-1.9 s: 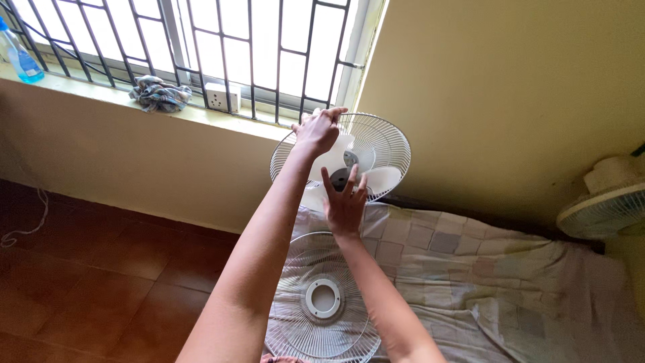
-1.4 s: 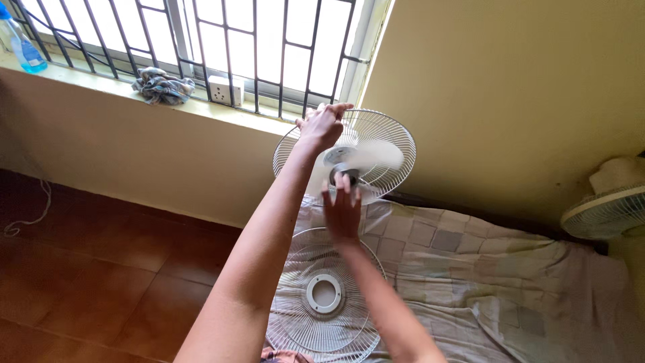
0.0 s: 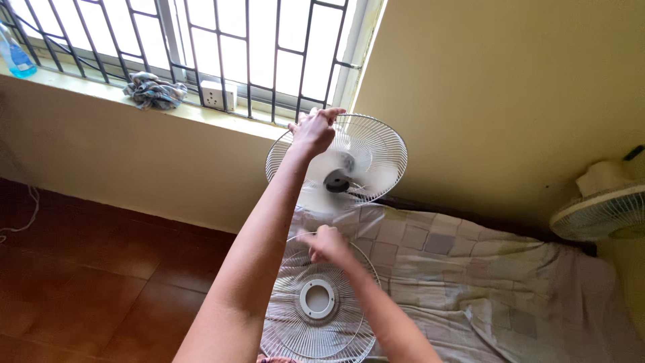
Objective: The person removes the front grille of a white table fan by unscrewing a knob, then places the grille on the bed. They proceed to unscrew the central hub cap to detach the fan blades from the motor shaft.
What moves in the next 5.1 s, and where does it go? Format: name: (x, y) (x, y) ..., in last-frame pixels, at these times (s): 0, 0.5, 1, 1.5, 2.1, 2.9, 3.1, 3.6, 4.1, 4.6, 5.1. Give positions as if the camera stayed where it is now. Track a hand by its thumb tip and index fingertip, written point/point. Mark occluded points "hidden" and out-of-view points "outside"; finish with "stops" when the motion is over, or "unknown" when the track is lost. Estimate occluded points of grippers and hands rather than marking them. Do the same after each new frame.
left hand: (321, 130)/(343, 112) (321, 126)/(342, 111) (317, 129)/(341, 112) (325, 123)/(337, 118) (318, 121)/(322, 125) (314, 124)/(319, 129) (315, 125)/(317, 130) (324, 122)/(333, 126) (327, 120)/(332, 125) (327, 124)/(330, 127) (320, 132)/(332, 134)
right hand: (306, 228)/(325, 214) (349, 189)/(332, 170) (321, 180)/(349, 174) (350, 176)/(334, 174) (325, 182)/(341, 181) (324, 181)/(343, 178) (324, 180)/(343, 179) (340, 188)/(345, 183) (334, 180)/(337, 183) (339, 181)/(335, 185) (321, 189)/(348, 171)

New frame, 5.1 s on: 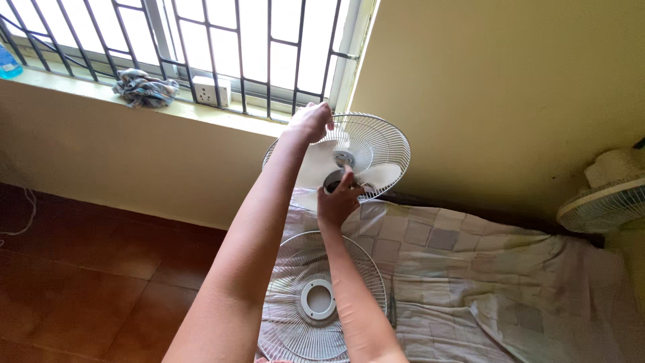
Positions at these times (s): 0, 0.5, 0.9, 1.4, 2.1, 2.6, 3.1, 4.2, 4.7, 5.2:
left hand: (319, 129)/(331, 131) (308, 134)/(315, 125) (302, 135)/(311, 130) (300, 130)/(310, 129) (301, 133)/(310, 131) (310, 135)/(311, 130) (305, 135)/(309, 134) (310, 141)/(311, 136) (305, 132)/(313, 130) (309, 137)/(310, 134)
right hand: (321, 188)/(348, 169) (343, 192)/(344, 189) (320, 182)/(346, 160) (352, 165)/(327, 171) (333, 185)/(329, 165) (325, 173)/(358, 164) (349, 175)/(339, 190) (312, 186)/(359, 158) (329, 170)/(343, 175) (345, 171)/(339, 182)

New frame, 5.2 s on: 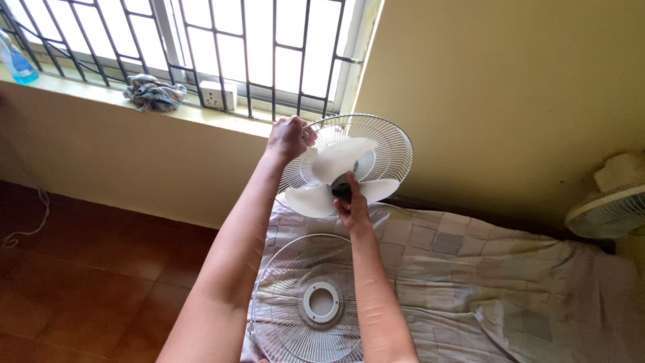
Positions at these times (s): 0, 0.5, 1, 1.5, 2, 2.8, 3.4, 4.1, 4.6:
left hand: (312, 141)/(313, 137) (316, 143)/(321, 127) (351, 120)/(348, 122) (351, 120)/(348, 120) (349, 122)/(347, 121) (350, 124)/(346, 123) (348, 124)/(344, 124) (355, 125)/(335, 130) (353, 126)/(333, 131)
right hand: (349, 175)/(342, 185) (317, 207)/(327, 189) (337, 171)/(334, 178) (318, 210)/(347, 189) (358, 169)/(334, 175) (362, 177)/(354, 193) (327, 190)/(355, 176) (328, 219)/(339, 212) (362, 171)/(335, 184)

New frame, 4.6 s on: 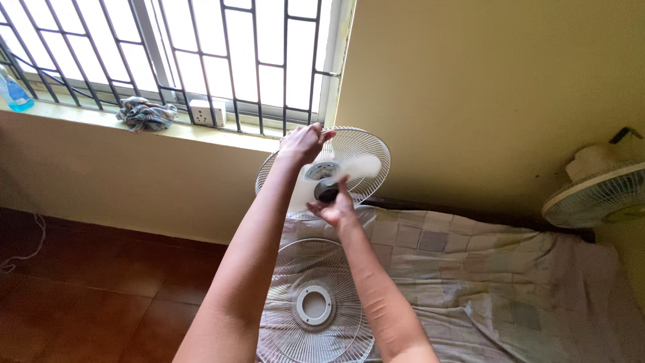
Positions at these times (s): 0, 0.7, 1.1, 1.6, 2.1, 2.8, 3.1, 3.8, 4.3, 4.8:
left hand: (335, 131)/(318, 137) (315, 137)/(319, 138) (304, 137)/(310, 144) (302, 139)/(308, 140) (304, 144)/(315, 145) (327, 144)/(324, 146) (326, 143)/(322, 144) (329, 133)/(324, 143) (336, 128)/(322, 145) (334, 126)/(318, 147)
right hand: (348, 174)/(324, 187) (326, 193)/(331, 180) (319, 193)/(319, 185) (335, 193)/(321, 185) (324, 192)/(321, 180) (331, 192)/(340, 176) (333, 190)/(342, 175) (333, 190)/(335, 179) (326, 197)/(326, 193) (319, 207)/(338, 191)

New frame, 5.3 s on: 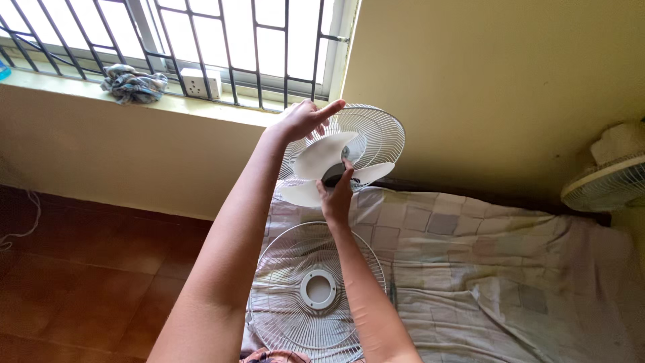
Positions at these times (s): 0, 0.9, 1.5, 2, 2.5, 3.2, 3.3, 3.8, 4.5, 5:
right hand: (316, 178)/(343, 158) (316, 181)/(346, 156) (321, 176)/(337, 176) (323, 186)/(350, 161) (337, 183)/(340, 184) (332, 176)/(340, 170) (334, 177)/(344, 170) (339, 176)/(347, 163) (337, 177)/(341, 174) (326, 187)/(341, 176)

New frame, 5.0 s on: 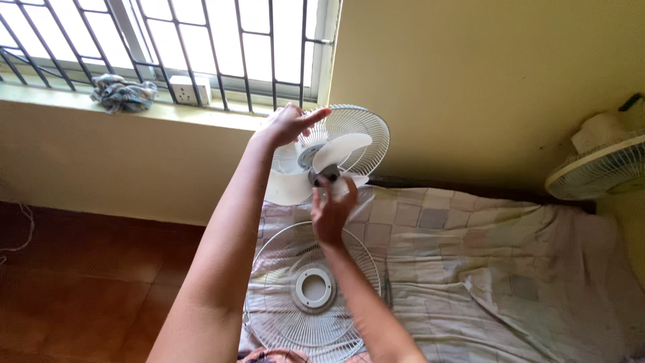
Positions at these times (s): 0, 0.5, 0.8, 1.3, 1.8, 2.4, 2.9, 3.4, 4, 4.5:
white fan blades with dark hub: (324, 175) (323, 174) (321, 173) (317, 174) stops
left hand: (327, 114)/(305, 136) (327, 111)/(306, 131) (324, 111)/(303, 130) (323, 117)/(287, 111) (260, 113)/(277, 97) (274, 106)/(274, 101) (265, 120)/(278, 97) stops
right hand: (315, 186)/(329, 174) (321, 180)/(352, 173) (323, 206)/(350, 192) (329, 322)/(348, 300) (321, 289)/(337, 262) (295, 169)/(332, 161) (287, 196)/(283, 183) (332, 172)/(313, 190) (299, 174)/(326, 166) (302, 172)/(332, 173)

